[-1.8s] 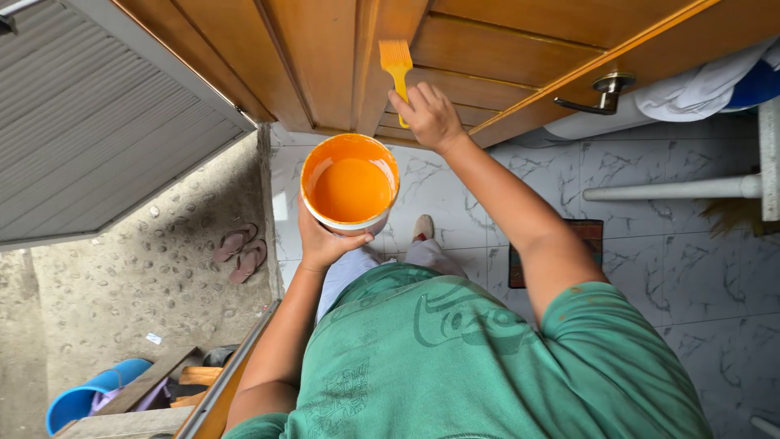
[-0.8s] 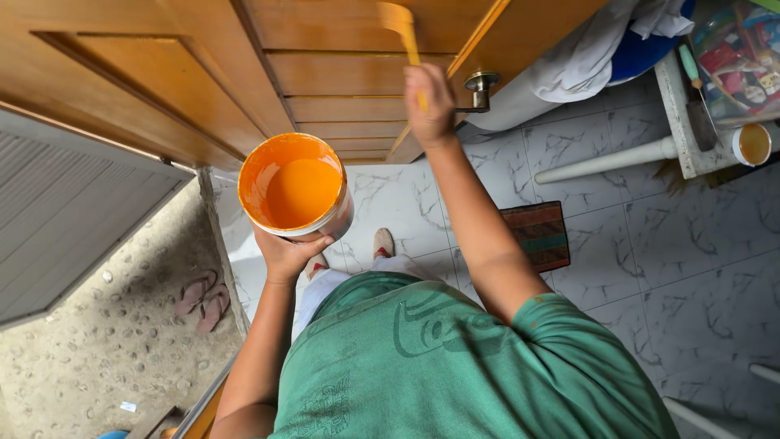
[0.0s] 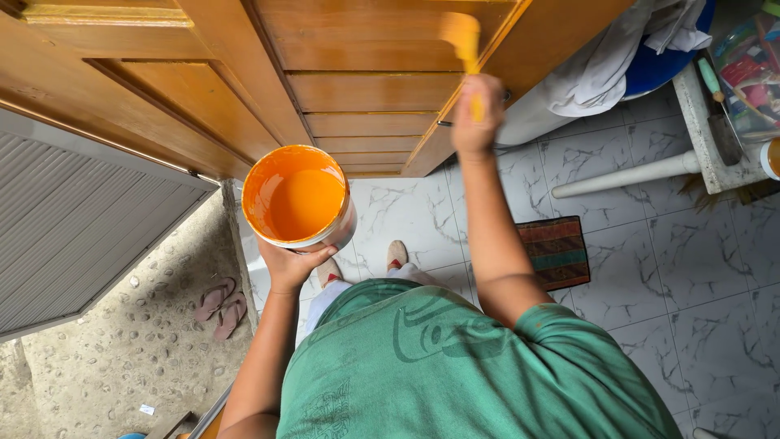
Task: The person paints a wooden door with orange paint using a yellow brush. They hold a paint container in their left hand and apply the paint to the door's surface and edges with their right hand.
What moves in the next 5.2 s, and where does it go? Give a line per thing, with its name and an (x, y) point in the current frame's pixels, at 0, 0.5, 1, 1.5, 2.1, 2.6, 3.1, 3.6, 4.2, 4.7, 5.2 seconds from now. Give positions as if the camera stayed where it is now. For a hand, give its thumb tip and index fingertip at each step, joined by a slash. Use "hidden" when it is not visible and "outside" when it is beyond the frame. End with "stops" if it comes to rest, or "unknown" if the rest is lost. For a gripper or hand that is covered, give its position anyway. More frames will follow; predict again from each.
white tub of orange paint: (299, 199) (303, 198) (309, 197) (303, 192) (302, 194) (313, 191) (383, 210) (396, 232) (382, 229) stops
yellow paintbrush: (469, 61) (342, 49) (413, 92) (482, 70) (451, 85) (489, 98) (459, 169) (486, 94) (491, 116) (485, 107) (502, 108)
left hand: (336, 247)/(279, 199) (340, 246)/(287, 198) (344, 246)/(290, 195) (340, 242)/(293, 194) (339, 246)/(294, 193) (348, 245)/(302, 188) (396, 267)/(349, 194) (417, 287)/(363, 220) (406, 282)/(353, 221) (400, 281)/(351, 220) (398, 280)/(349, 217)
right hand: (465, 87)/(465, 78) (359, 84)/(357, 77) (413, 119)/(413, 114) (481, 95)/(481, 90) (450, 107)/(449, 102) (490, 116)/(490, 113) (484, 181)/(478, 169) (481, 120)/(484, 112) (482, 136)/(485, 130) (477, 126)/(480, 120) (496, 125)/(498, 120)

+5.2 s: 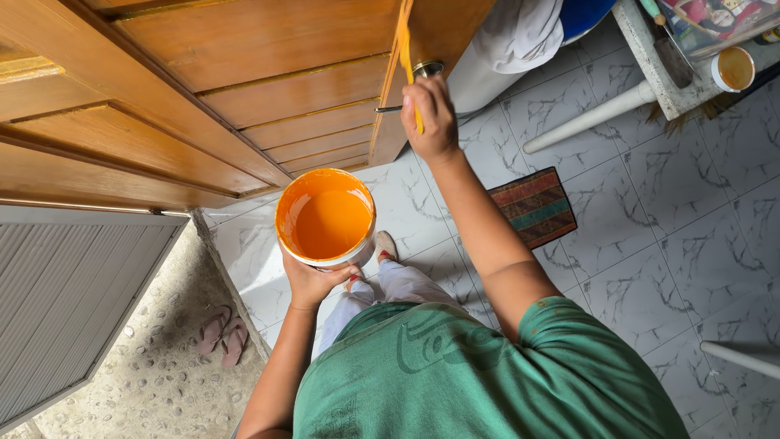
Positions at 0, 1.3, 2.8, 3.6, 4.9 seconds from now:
white tub of orange paint: (325, 219) (309, 224) (209, 252) (144, 202) (96, 175)
yellow paintbrush: (409, 73) (403, 81) (167, 216) (131, 110) (130, 113)
left hand: (358, 266)/(298, 218) (351, 267)/(294, 231) (239, 279)/(176, 258) (166, 225)/(121, 208) (130, 202)/(74, 180)
right hand: (411, 92)/(409, 86) (405, 98)/(404, 96) (183, 221)/(180, 211) (152, 137)/(132, 125) (146, 146)/(133, 131)

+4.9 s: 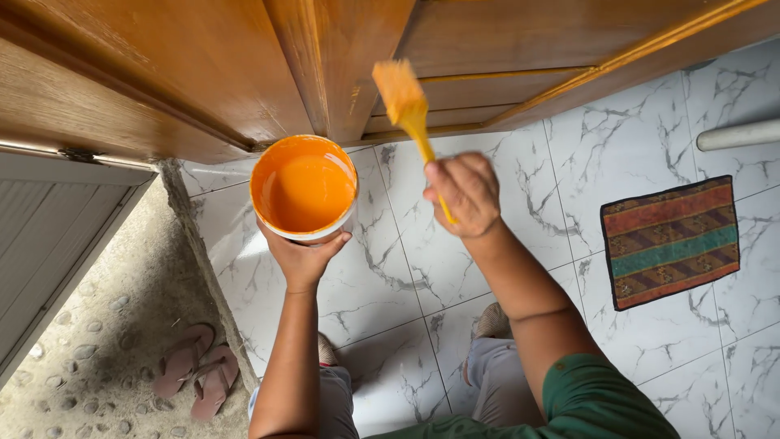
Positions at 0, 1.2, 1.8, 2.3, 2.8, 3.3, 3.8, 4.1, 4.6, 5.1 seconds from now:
white tub of orange paint: (305, 189) (279, 183) (271, 187) (270, 191) (267, 188) (262, 185) (265, 179) (268, 173) (276, 175) (277, 170)
yellow paintbrush: (418, 132) (373, 137) (361, 135) (330, 103) (409, 48) (365, 127) (370, 123) (370, 119) (375, 131) (424, 82)
left hand: (350, 235)/(271, 190) (338, 230)/(246, 190) (330, 232)/(241, 192) (328, 234)/(239, 196) (326, 232)/(234, 195) (323, 230)/(231, 192) (329, 231)/(240, 184) (331, 225)/(237, 182) (335, 224)/(242, 177) (333, 223)/(245, 172)
right hand: (420, 177)/(427, 162) (377, 165)/(376, 149) (367, 166)/(365, 149) (335, 142)/(327, 125) (388, 121)/(396, 99) (379, 161)/(375, 146) (372, 150)/(368, 134) (377, 160)/(377, 143) (385, 163)/(383, 149) (451, 120)/(454, 104)

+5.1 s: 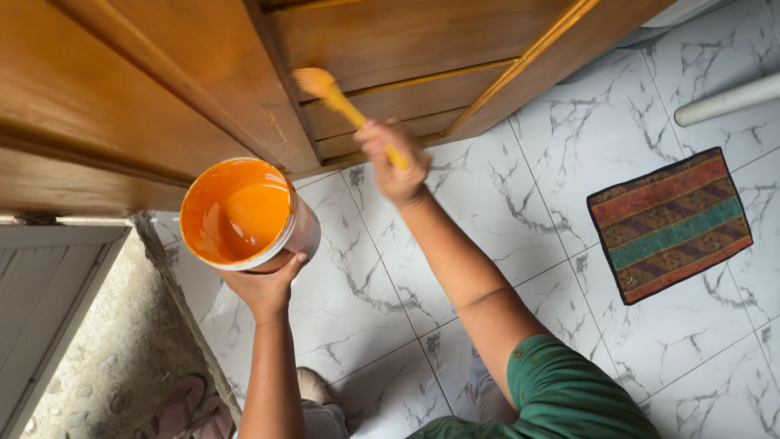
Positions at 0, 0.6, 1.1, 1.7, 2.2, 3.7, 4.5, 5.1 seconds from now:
white tub of orange paint: (247, 216) (262, 212) (265, 209) (268, 211) (274, 207) (261, 202) (302, 202) (297, 203)
yellow paintbrush: (347, 112) (478, 109) (537, 75) (518, 68) (343, 93) (408, 101) (312, 199) (367, 189)
left hand: (306, 254)/(222, 223) (316, 253)/(237, 218) (317, 253)/(242, 214) (319, 253)/(247, 214) (327, 250)/(251, 210) (318, 246)/(240, 204) (341, 245)/(245, 206) (336, 253)/(247, 207)
right hand: (381, 139)/(381, 124) (485, 138)/(480, 135) (552, 100)/(554, 84) (529, 98)/(527, 86) (391, 132)/(391, 119) (438, 132)/(428, 129) (327, 215)/(321, 211) (412, 185)/(397, 179)

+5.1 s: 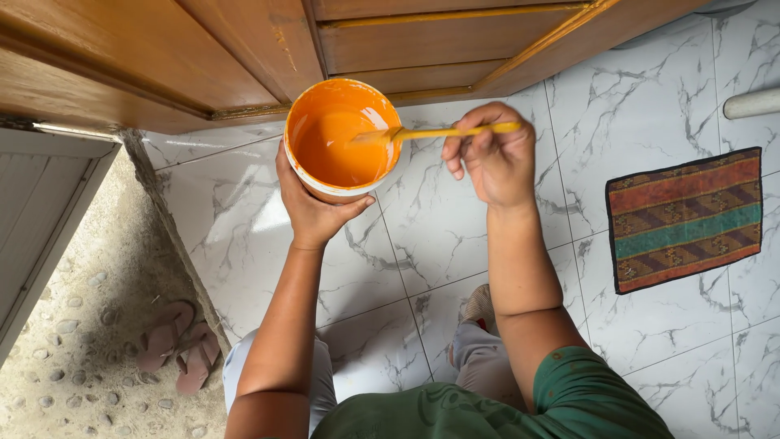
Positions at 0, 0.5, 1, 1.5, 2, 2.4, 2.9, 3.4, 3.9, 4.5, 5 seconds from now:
white tub of orange paint: (342, 139) (326, 142) (262, 125) (269, 120) (275, 119) (268, 124) (274, 122) (265, 122) (261, 122) (262, 121) (282, 122)
yellow paintbrush: (433, 133) (433, 104) (503, 62) (401, 62) (393, 96) (507, 72) (369, 81) (372, 106) (501, 88) (488, 94) (422, 90)
left hand: (374, 199)/(289, 134) (364, 199)/(282, 136) (320, 186)/(228, 135) (325, 179)/(240, 127) (328, 178)/(253, 126) (322, 181)/(247, 129) (328, 180)/(247, 129) (319, 177)/(233, 127) (313, 179)/(230, 133) (315, 178)/(236, 132) (330, 180)/(252, 131)
right hand: (487, 136)/(466, 128) (457, 131)/(454, 117) (502, 96)/(499, 87) (420, 103)/(419, 95) (412, 132)/(412, 128) (508, 105)/(509, 97) (391, 119)/(389, 110) (388, 139)/(387, 131) (491, 117)/(489, 111) (481, 120)/(480, 113) (429, 121)/(428, 112)

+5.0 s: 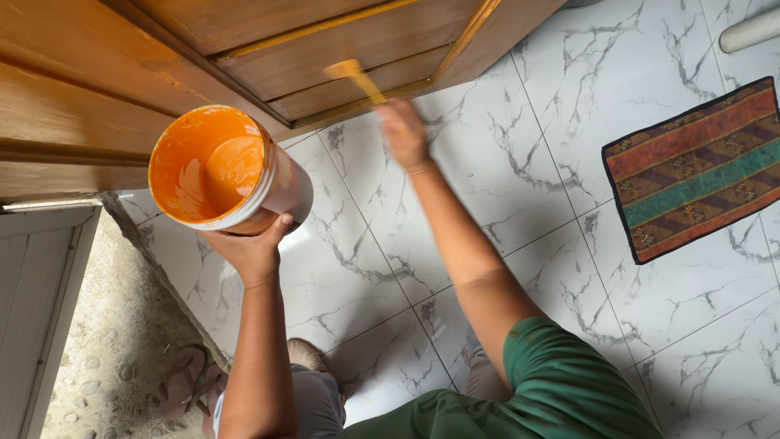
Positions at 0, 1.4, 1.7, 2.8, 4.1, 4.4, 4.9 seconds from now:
white tub of orange paint: (225, 169) (281, 160) (298, 160) (267, 171) (224, 166) (232, 166) (221, 166)
yellow paintbrush: (367, 87) (414, 99) (324, 169) (402, 113) (379, 78) (409, 86) (423, 65)
left hand: (289, 215)/(201, 185) (327, 209)/(234, 164) (338, 211)/(244, 164) (318, 221)/(227, 174) (290, 216)/(186, 181) (295, 213)/(194, 178) (287, 215)/(194, 183)
right hand: (385, 116)/(380, 108) (461, 110)/(440, 103) (321, 186)/(324, 172) (444, 121)/(437, 124) (393, 104)/(390, 98) (415, 115)/(413, 114) (435, 94)/(430, 87)

